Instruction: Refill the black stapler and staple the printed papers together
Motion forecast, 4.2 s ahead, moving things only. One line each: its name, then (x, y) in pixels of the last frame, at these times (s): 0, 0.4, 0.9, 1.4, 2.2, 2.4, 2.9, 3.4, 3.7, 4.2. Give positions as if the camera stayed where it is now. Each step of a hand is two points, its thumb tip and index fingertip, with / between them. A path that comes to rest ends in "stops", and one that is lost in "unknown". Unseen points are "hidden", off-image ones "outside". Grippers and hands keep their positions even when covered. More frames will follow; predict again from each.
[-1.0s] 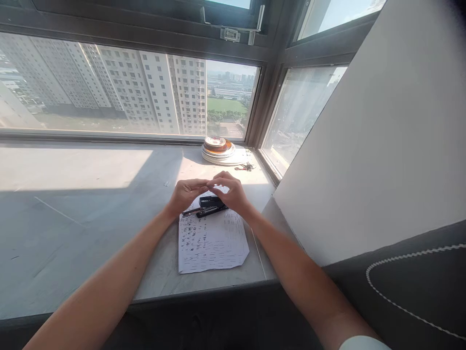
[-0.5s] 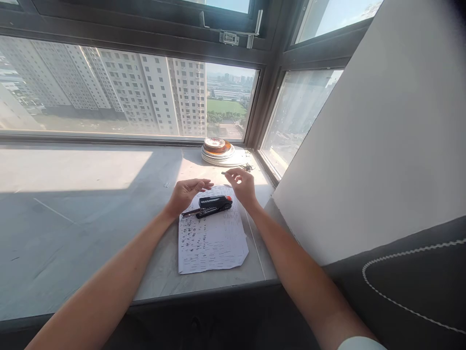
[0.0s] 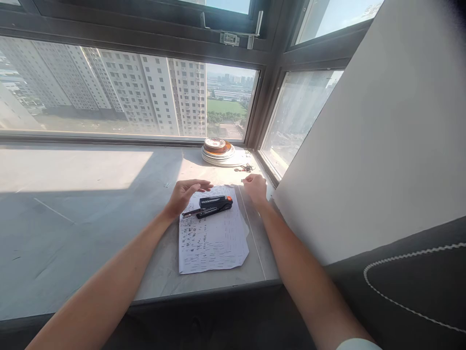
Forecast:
black stapler: (214, 205) (214, 205) (214, 205) (214, 205) (208, 202) (210, 198) (217, 194) stops
printed papers: (213, 236) (213, 236) (213, 236) (213, 236) (213, 236) (203, 225) (212, 218) stops
left hand: (202, 184)/(211, 183) (202, 184)/(210, 183) (201, 184)/(210, 184) (188, 181)/(198, 182) (170, 188)/(174, 187) (172, 184)/(177, 182) (192, 180)/(197, 179) (204, 195)/(200, 193) (208, 198)/(203, 196) (208, 197)/(203, 196)
right hand: (245, 183)/(243, 184) (250, 188)/(248, 185) (241, 178)/(239, 181) (237, 181)/(235, 183) (209, 208)/(206, 199) (210, 205)/(208, 195) (216, 201)/(214, 191) stops

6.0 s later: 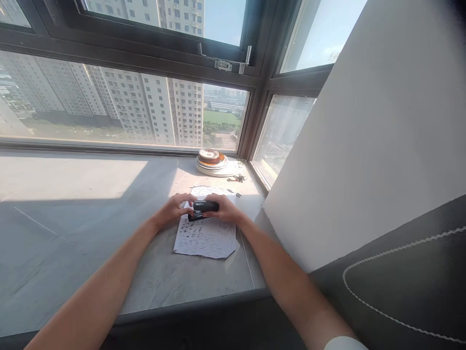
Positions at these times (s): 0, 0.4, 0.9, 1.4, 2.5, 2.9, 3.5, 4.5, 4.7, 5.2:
black stapler: (204, 209) (199, 222) (205, 229) stops
printed papers: (206, 227) (201, 240) (232, 241) (203, 247) (211, 245) (214, 242) stops
left hand: (197, 211)/(197, 204) (179, 187)/(179, 201) (176, 184)/(181, 194) (112, 177)/(117, 196) (181, 186)/(185, 197) (189, 194)/(194, 198) (194, 202)/(194, 201) (194, 203)/(194, 203) (195, 205)/(190, 205) (191, 195)/(181, 210)
right hand: (202, 216)/(202, 207) (196, 230)/(195, 221) (240, 193)/(236, 194) (196, 201)/(195, 192) (211, 200)/(208, 191) (216, 189)/(210, 190) (212, 238)/(200, 224) stops

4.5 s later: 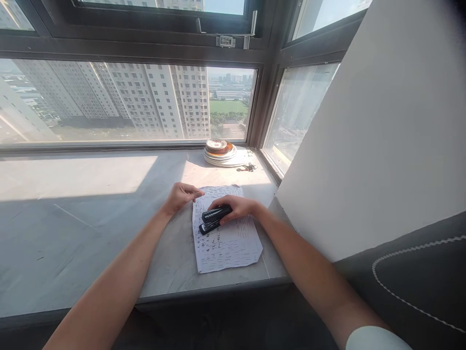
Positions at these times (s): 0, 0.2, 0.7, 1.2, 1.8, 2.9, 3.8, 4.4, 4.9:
left hand: (204, 194)/(203, 195) (205, 197)/(200, 196) (200, 187)/(191, 202) (201, 187)/(206, 192) (205, 189)/(195, 203) (217, 194)/(224, 194) (219, 199)/(225, 197) (214, 193)/(225, 194) (214, 195)/(225, 195)

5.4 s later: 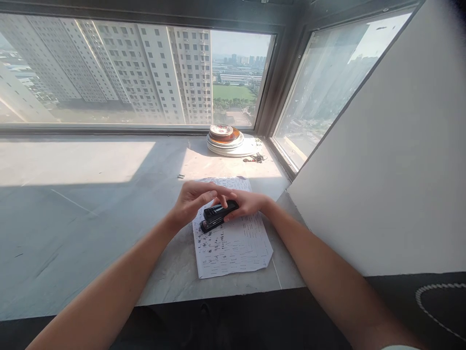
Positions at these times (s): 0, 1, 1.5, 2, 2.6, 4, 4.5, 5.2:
black stapler: (218, 215) (218, 215) (218, 215) (218, 215) (218, 215) (218, 215) (219, 206) (235, 177)
printed papers: (230, 233) (230, 233) (230, 233) (230, 233) (230, 233) (230, 233) (229, 223) (224, 218)
left hand: (217, 193)/(231, 193) (213, 198)/(223, 209) (215, 196)/(226, 203) (215, 196)/(227, 202) (216, 195)/(227, 203) (215, 182)/(219, 193) (201, 173)/(213, 181) (206, 180)/(208, 182)
right hand: (225, 223)/(216, 212) (226, 223)/(212, 214) (225, 223)/(212, 213) (225, 223)/(213, 213) (226, 223)/(212, 213) (226, 222)/(213, 212) (223, 214)/(215, 204) (239, 179)/(234, 173)

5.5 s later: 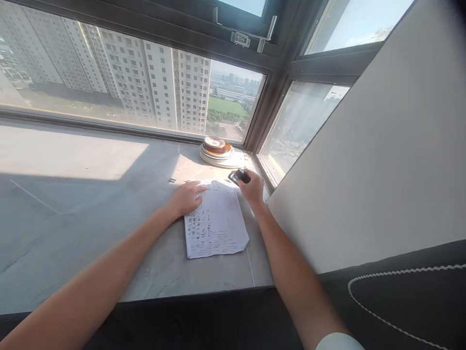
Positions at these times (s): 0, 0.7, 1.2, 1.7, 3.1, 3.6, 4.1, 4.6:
black stapler: (240, 177) (237, 185) (210, 203) (208, 204) (213, 204) (213, 204) (215, 187) (212, 185)
printed papers: (213, 221) (206, 225) (212, 232) stops
left hand: (201, 196)/(206, 190) (203, 196)/(202, 190) (192, 190)/(203, 189) (197, 193)/(205, 192) (192, 175)/(203, 187) (183, 171)/(198, 184) (183, 170)/(195, 176) (191, 176)/(199, 177)
right hand: (241, 182)/(240, 182) (241, 188)/(238, 188) (215, 205)/(207, 200) (201, 208)/(201, 199) (219, 179)/(218, 194) (214, 192)/(211, 198) (221, 189)/(208, 183) (218, 188)/(205, 185)

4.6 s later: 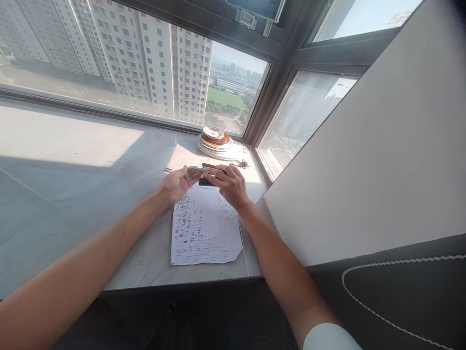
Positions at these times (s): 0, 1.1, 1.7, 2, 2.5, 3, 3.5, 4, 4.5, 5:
black stapler: (209, 176) (210, 190) (210, 190) (210, 190) (210, 190) (214, 182) stops
strip of staples: (167, 170) (167, 170) hidden hidden hidden (185, 165) (190, 166) (193, 169) (193, 173) hidden
left hand: (188, 167)/(196, 167) (207, 182)/(204, 184) (187, 168)/(192, 168) (168, 178)/(171, 168) (172, 171)/(174, 171) (185, 163)/(189, 163) (193, 172)/(194, 165) (195, 173)/(199, 169) (195, 174)/(198, 170) (200, 179)/(200, 180)
right hand: (215, 179)/(202, 176) (209, 183)/(206, 175) (223, 172)/(224, 169) (240, 178)/(240, 176) (227, 173)/(225, 171) (211, 187)/(210, 178) stops

